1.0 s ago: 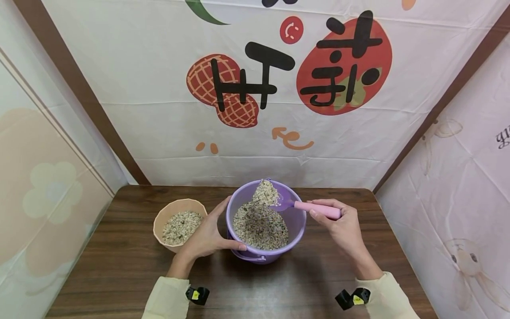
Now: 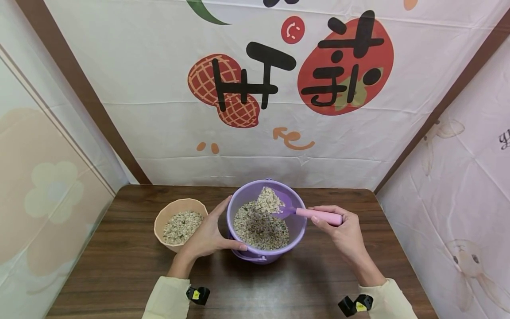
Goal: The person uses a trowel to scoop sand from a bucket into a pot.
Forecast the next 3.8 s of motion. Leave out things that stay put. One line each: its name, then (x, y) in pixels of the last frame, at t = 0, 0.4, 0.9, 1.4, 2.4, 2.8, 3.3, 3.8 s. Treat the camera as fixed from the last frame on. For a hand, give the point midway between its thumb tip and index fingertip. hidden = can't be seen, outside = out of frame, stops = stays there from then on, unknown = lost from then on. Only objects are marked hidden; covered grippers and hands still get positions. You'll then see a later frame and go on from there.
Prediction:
purple trowel with pink handle: (296, 211) (295, 211) (294, 210) (292, 210) (269, 202) (241, 198) (225, 201) (223, 203)
left hand: (230, 219) (227, 218) (189, 212) (161, 220) unknown
right hand: (302, 213) (301, 212) (299, 212) (298, 211) (275, 202) (246, 196) (225, 197) (221, 198)

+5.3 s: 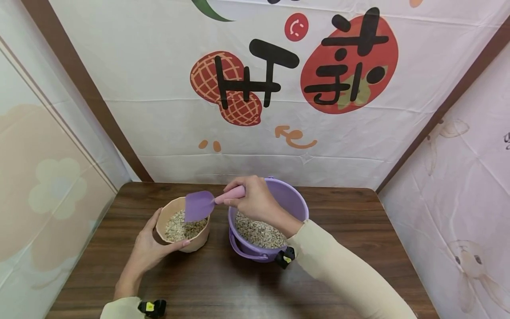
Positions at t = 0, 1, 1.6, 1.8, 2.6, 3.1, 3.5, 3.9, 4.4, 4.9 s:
purple trowel with pink handle: (214, 201) (263, 199) (289, 213) (291, 217) (293, 219) stops
right hand: (213, 198) (268, 200) (294, 214) (296, 218) (299, 220) (298, 220) (298, 220) (297, 220) (295, 222) (286, 221)

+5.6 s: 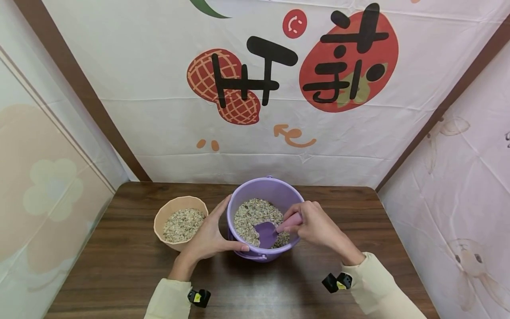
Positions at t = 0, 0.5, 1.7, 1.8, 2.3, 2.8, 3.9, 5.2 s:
purple trowel with pink handle: (277, 229) (267, 213) (271, 206) (275, 203) (286, 198) (285, 199) (237, 196) (208, 204)
left hand: (230, 218) (231, 218) (231, 218) (231, 219) (229, 219) (185, 215) (161, 223) (161, 223)
right hand: (273, 226) (267, 210) (274, 204) (278, 202) (292, 199) (292, 200) (242, 194) (201, 201)

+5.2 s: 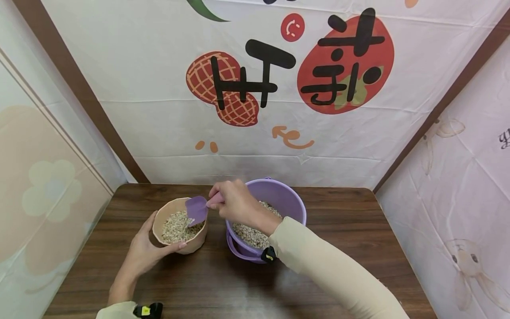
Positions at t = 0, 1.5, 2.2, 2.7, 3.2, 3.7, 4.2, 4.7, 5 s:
purple trowel with pink handle: (206, 205) (278, 187) (333, 194) (345, 207) (345, 220) (340, 228) (338, 227) stops
right hand: (200, 202) (285, 189) (340, 199) (349, 212) (347, 224) (343, 231) (340, 230) stops

